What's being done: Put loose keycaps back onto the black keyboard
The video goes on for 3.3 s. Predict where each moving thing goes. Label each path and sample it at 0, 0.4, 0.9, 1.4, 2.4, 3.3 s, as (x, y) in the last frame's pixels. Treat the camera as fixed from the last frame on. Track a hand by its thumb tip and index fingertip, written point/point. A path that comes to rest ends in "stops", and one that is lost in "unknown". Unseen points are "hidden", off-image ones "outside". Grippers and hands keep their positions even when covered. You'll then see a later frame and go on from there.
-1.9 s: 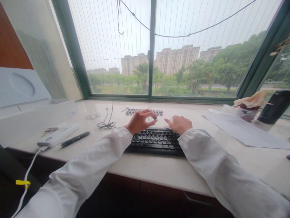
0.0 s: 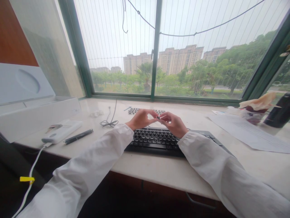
small black keycap: (158, 117) (151, 126) (140, 136) stops
left hand: (159, 120)/(159, 118) (150, 128)/(150, 127) (140, 137)/(141, 135) stops
right hand: (158, 120)/(160, 118) (154, 127)/(155, 125) (155, 128)/(154, 127) (154, 129)/(154, 128) (154, 130)/(153, 130) (154, 131)/(153, 131)

